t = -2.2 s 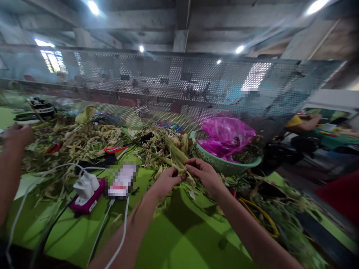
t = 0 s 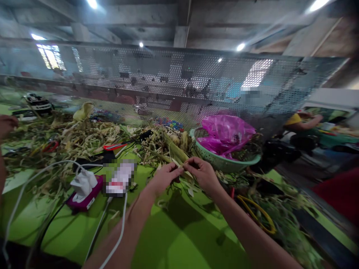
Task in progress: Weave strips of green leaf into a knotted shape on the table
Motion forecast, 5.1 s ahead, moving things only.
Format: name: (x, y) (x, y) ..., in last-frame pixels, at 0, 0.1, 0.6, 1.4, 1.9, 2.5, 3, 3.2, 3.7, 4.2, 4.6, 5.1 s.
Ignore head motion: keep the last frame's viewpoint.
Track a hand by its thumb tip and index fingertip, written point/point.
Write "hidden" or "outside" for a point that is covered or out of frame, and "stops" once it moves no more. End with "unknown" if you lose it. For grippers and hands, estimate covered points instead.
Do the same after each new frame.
knotted pale green leaf strips: (181, 167) (183, 168) (184, 172) (178, 165) (175, 163) (176, 163) (176, 162) (178, 163) (178, 165) (183, 170) (180, 164) (180, 166)
left hand: (186, 169)/(185, 173) (189, 172)/(187, 175) (195, 180)/(194, 181) (179, 163)/(178, 163) (176, 161)/(174, 160) (181, 165)/(178, 164) (178, 163)/(176, 161) (178, 163)/(178, 163) (182, 166)/(179, 169) (190, 175)/(187, 177) (180, 164)/(179, 168) (182, 166)/(180, 173)

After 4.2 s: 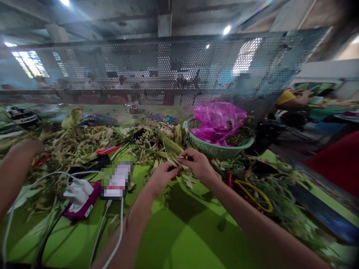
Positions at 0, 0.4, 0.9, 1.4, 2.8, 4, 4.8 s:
knotted pale green leaf strips: (177, 164) (174, 158) (175, 160) (172, 158) (175, 158) (175, 158) (171, 159)
left hand: (184, 168)/(183, 170) (174, 158)/(174, 162) (176, 160)/(175, 167) (172, 158)/(173, 160) (179, 163)/(175, 158) (177, 160)/(178, 156) (171, 158)/(170, 163)
right hand: (178, 158)/(180, 159) (178, 159)/(180, 162) (179, 158)/(181, 161) (174, 164)/(177, 167) (178, 156)/(176, 156) (175, 164)/(173, 160) (176, 162)/(177, 164)

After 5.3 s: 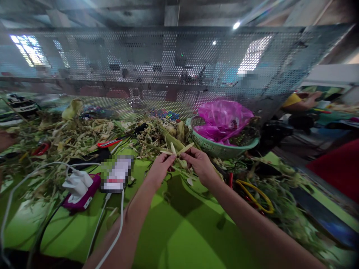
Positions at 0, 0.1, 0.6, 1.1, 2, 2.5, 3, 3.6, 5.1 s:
left hand: (177, 155)/(176, 159) (178, 157)/(179, 158) (182, 160)/(184, 159) (186, 162)/(186, 169) (177, 155)/(176, 161) (172, 154)/(171, 156) (180, 165)/(178, 164) (176, 157)/(175, 158) (176, 155)/(176, 159)
right hand: (180, 154)/(180, 155) (181, 154)/(181, 155) (181, 155)/(180, 154) (180, 154)/(183, 156) (180, 154)/(178, 154) (173, 161)/(177, 167) (177, 161)/(174, 160) (180, 159)/(176, 159) (179, 158)/(178, 157)

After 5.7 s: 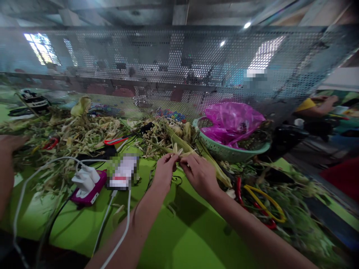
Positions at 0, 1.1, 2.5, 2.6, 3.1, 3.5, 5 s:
knotted pale green leaf strips: (178, 153) (183, 154) (184, 162) (185, 162) (183, 164) (182, 164) (183, 159)
left hand: (180, 155)/(178, 159) (186, 159)/(187, 161) (188, 167)/(182, 163) (187, 167)/(182, 163) (185, 166)/(181, 162) (184, 169)/(181, 165) (188, 166)/(183, 164)
right hand: (182, 163)/(181, 165) (189, 155)/(188, 155) (187, 164)/(189, 167) (189, 164)/(190, 167) (184, 163)/(185, 164) (187, 163)/(187, 166) (185, 161)/(187, 158)

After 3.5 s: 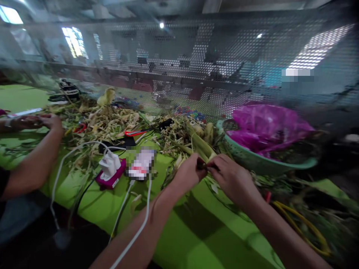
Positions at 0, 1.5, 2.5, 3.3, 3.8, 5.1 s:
knotted pale green leaf strips: (205, 166) (206, 161) (208, 157) (210, 157) (212, 159) (208, 159)
left hand: (206, 171)/(203, 167) (212, 169)/(206, 166) (212, 159)/(204, 161) (213, 160)/(209, 162) (211, 162)/(209, 163) (212, 159)/(207, 163)
right hand: (211, 166)/(210, 169) (210, 164)/(212, 161) (212, 162)/(213, 165) (216, 162)/(218, 165) (218, 158)/(217, 161) (212, 162)/(214, 169)

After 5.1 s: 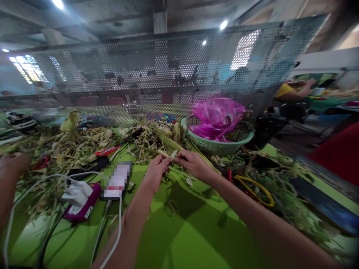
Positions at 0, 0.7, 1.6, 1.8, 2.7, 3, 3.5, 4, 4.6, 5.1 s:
knotted pale green leaf strips: (171, 158) (174, 160) (177, 158) (174, 159) (172, 158) (170, 156) (167, 158) (167, 157) (163, 155) (167, 156)
left hand: (173, 157)/(171, 161) (178, 163)/(180, 160) (183, 165)/(179, 170) (178, 160)/(177, 164) (175, 160)/(175, 160) (171, 158)/(169, 156) (168, 158)/(166, 159) (170, 156)/(169, 160) (163, 153)/(162, 154) (168, 156)/(168, 157)
right hand: (174, 159)/(178, 164) (180, 158)/(182, 162) (178, 154)/(179, 155) (177, 155)/(178, 158) (174, 156)/(179, 162) (172, 160)/(175, 161) (173, 166)/(176, 167) (172, 164)/(175, 167) (171, 165)/(173, 162) (173, 165)/(173, 168)

